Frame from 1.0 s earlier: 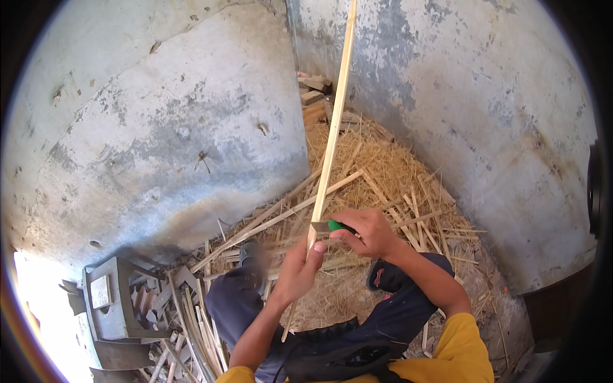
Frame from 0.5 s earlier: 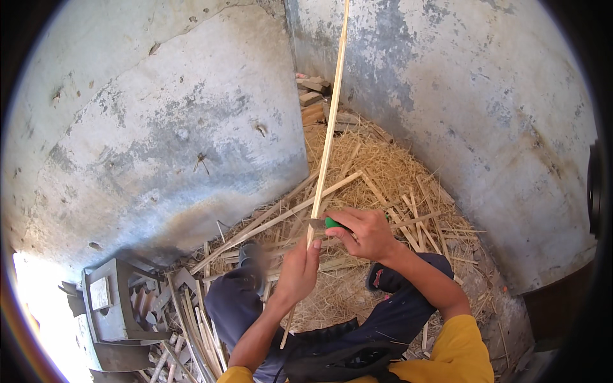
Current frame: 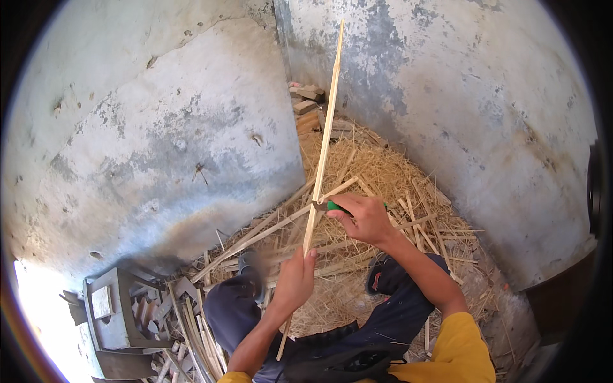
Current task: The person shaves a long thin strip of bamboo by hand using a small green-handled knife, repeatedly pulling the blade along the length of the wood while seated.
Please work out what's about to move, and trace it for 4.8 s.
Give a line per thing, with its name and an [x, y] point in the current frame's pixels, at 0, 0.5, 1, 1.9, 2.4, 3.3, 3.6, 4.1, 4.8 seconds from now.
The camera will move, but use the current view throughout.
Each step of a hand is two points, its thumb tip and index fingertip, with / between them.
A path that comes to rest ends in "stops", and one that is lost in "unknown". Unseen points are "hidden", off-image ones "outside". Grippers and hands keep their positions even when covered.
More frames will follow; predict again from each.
long thin bamboo strip: [317, 191] [318, 207] [327, 223] [335, 218] [334, 208] [345, 215] [344, 217] [343, 216] [339, 221]
small green-handled knife: [333, 206] [341, 182] [363, 155] [375, 162] [400, 147] [397, 148] [393, 146] [393, 145] [390, 149]
curled bamboo shaving: [315, 205] [336, 167] [350, 149] hidden hidden [376, 147] [381, 165] [377, 156] [360, 140]
left hand: [313, 250]/[309, 260] [311, 271]/[306, 277] [311, 306]/[304, 309] [311, 308]/[299, 313] [312, 296]/[299, 297] [316, 303]/[309, 309] [311, 302]/[309, 314] [307, 304]/[302, 317] [299, 308]/[295, 321]
right hand: [331, 211]/[332, 198] [340, 187]/[343, 178] [356, 157]/[358, 156] [369, 150]/[359, 162] [384, 139]/[382, 142] [383, 144]/[379, 146] [382, 142]/[378, 142] stops

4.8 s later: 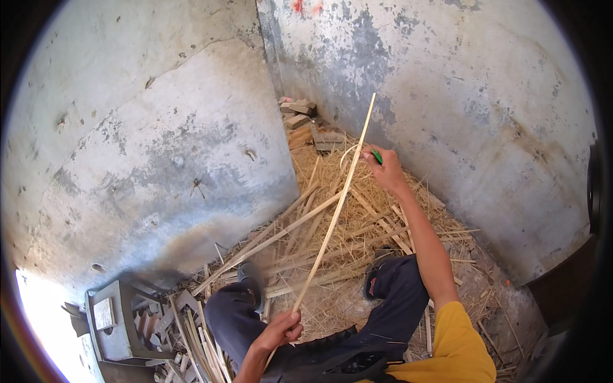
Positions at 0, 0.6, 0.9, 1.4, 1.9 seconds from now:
long thin bamboo strip: [331, 228] [302, 226] [271, 205] [298, 180] [303, 189]
small green-handled knife: [377, 157] [388, 155] [434, 149] [341, 184] [311, 237]
curled bamboo shaving: [349, 150] [363, 145] [404, 153] hidden hidden
left hand: [296, 311]/[293, 325] [291, 293]/[292, 308] [278, 272]/[277, 279] [301, 244]/[300, 246] [310, 260]/[306, 262]
right hand: [366, 153]/[363, 152] [379, 150]/[371, 146] [424, 145]/[423, 138] [335, 191]/[333, 190] [307, 248]/[307, 233]

